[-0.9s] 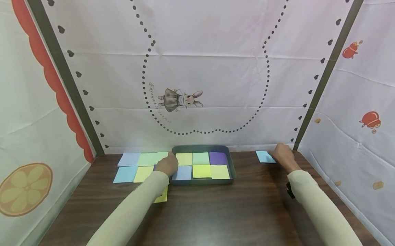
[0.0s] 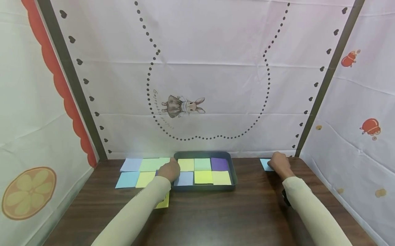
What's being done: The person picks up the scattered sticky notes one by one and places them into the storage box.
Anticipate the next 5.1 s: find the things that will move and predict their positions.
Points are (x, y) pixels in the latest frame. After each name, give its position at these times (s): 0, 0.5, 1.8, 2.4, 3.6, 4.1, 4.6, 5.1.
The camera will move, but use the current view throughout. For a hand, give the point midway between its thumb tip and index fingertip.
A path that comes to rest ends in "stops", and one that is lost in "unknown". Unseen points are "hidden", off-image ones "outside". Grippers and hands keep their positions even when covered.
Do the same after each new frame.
light blue sticky note: (267, 165) (268, 166) (240, 153) (223, 165) (222, 179) stops
left hand: (167, 161) (167, 162) (166, 162) (166, 162) (166, 161) (166, 162) (166, 168) (133, 159)
right hand: (264, 165) (264, 165) (231, 142) (214, 156) (208, 173) (209, 173) (208, 172) (219, 156)

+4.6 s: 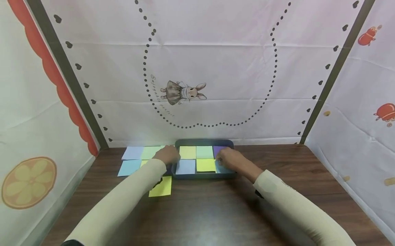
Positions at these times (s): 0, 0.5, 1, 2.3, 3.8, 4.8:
left hand: (168, 158) (134, 149) (126, 149) (122, 148) (165, 134) (184, 151)
right hand: (210, 161) (221, 145) (225, 152) stops

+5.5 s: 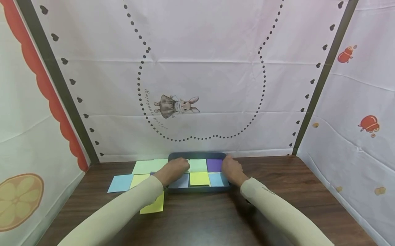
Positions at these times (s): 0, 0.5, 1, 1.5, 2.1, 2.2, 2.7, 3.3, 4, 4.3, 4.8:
light green sticky note: (143, 167) (143, 167) (143, 167) (143, 167) (145, 168) (145, 168) (144, 167) (140, 167) (141, 161) (143, 158) (158, 149)
left hand: (180, 168) (179, 169) (169, 160) (142, 162) (139, 165) (139, 165) (139, 164) (137, 158) (136, 154) (138, 150) (152, 141)

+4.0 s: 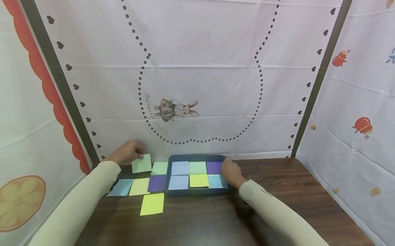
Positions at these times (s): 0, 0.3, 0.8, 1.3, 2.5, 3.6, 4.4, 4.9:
light green sticky note: (141, 163) (143, 160) (158, 151) (178, 150) (198, 167) (201, 172) (199, 170) (197, 168)
left hand: (137, 156) (139, 152) (153, 144) (173, 145) (194, 158) (194, 172) (192, 169) (178, 160)

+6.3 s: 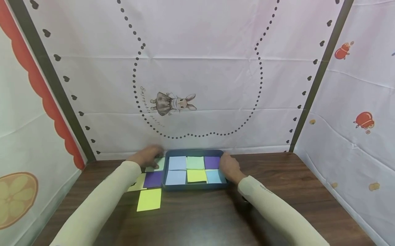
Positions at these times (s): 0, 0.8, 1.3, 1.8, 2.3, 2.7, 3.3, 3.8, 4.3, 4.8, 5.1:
light green sticky note: (157, 165) (155, 165) (153, 162) (153, 155) (166, 148) (184, 148) (201, 152) (210, 158) (213, 159) (214, 166) (216, 167)
left hand: (155, 161) (152, 160) (148, 153) (148, 147) (162, 141) (178, 144) (195, 149) (202, 156) (206, 155) (207, 165) (208, 166)

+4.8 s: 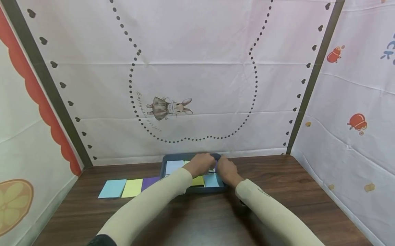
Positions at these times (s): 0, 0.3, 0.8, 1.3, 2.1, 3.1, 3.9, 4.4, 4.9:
left hand: (204, 168) (205, 169) (206, 170) (206, 170) (180, 164) (136, 163) (110, 185) (111, 184) (109, 181)

